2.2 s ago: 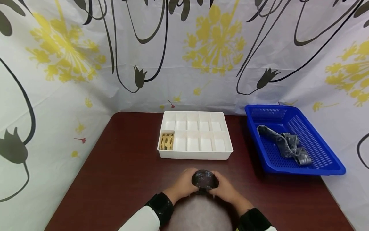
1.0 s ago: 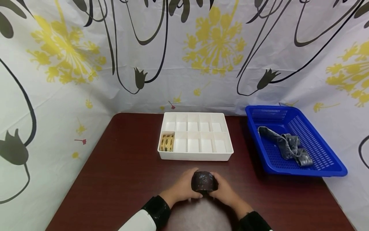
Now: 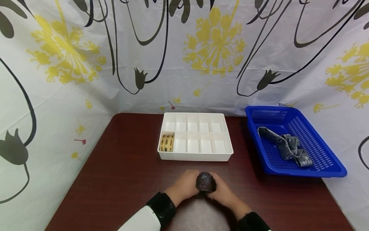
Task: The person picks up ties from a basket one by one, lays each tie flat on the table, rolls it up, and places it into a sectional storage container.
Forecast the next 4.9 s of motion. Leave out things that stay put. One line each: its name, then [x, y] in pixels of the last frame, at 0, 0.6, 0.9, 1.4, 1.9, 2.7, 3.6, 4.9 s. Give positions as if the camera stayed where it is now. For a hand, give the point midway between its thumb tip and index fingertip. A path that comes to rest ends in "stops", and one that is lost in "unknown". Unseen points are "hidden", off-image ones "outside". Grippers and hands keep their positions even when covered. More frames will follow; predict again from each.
dark patterned tie: [205, 182] [202, 183] [202, 183] [197, 190] [193, 174] [183, 139] [184, 140] [182, 136]
left hand: [203, 187] [201, 178] [202, 180] [201, 183] [197, 167] [183, 135] [184, 134] [186, 137]
right hand: [209, 186] [209, 186] [208, 188] [198, 191] [204, 165] [224, 148] stops

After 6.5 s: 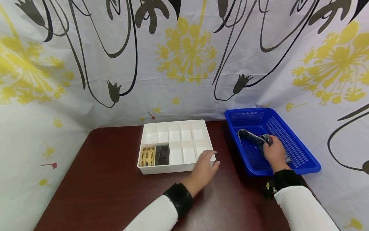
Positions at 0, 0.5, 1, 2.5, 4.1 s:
gray leaf-patterned tie: [263, 143] [264, 143] hidden [270, 125] [214, 170]
left hand: [220, 158] [241, 166] [250, 170] [247, 170] [208, 155]
right hand: [272, 140] [270, 149] unknown

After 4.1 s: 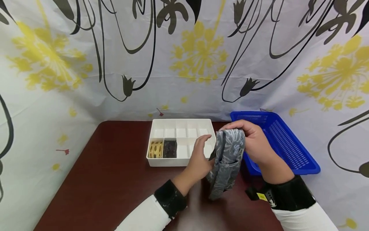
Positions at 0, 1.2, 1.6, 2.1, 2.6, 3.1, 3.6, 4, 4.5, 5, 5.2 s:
gray leaf-patterned tie: [227, 160] [197, 176] [193, 182] [201, 188] [203, 194] [199, 194] [202, 194] [203, 189] stops
left hand: [219, 149] [175, 143] [152, 160] [145, 176] [146, 188] [148, 192] [121, 190] [123, 188] [120, 188] stops

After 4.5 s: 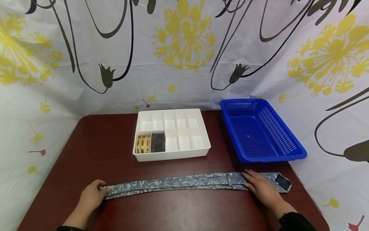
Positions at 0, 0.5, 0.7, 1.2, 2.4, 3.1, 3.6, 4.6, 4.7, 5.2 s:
gray leaf-patterned tie: [195, 182] [194, 182] [195, 183] [186, 183] [187, 182] [193, 182] [196, 182] [197, 182] [197, 182] [202, 181]
left hand: [108, 188] [107, 189] [106, 188] [107, 186] [111, 180] [125, 182] [128, 186] [131, 185] [132, 184] [142, 181]
right hand: [247, 180] [247, 180] [244, 179] [188, 180] [139, 188] [132, 183] [132, 183] [136, 182] [137, 182] [146, 180]

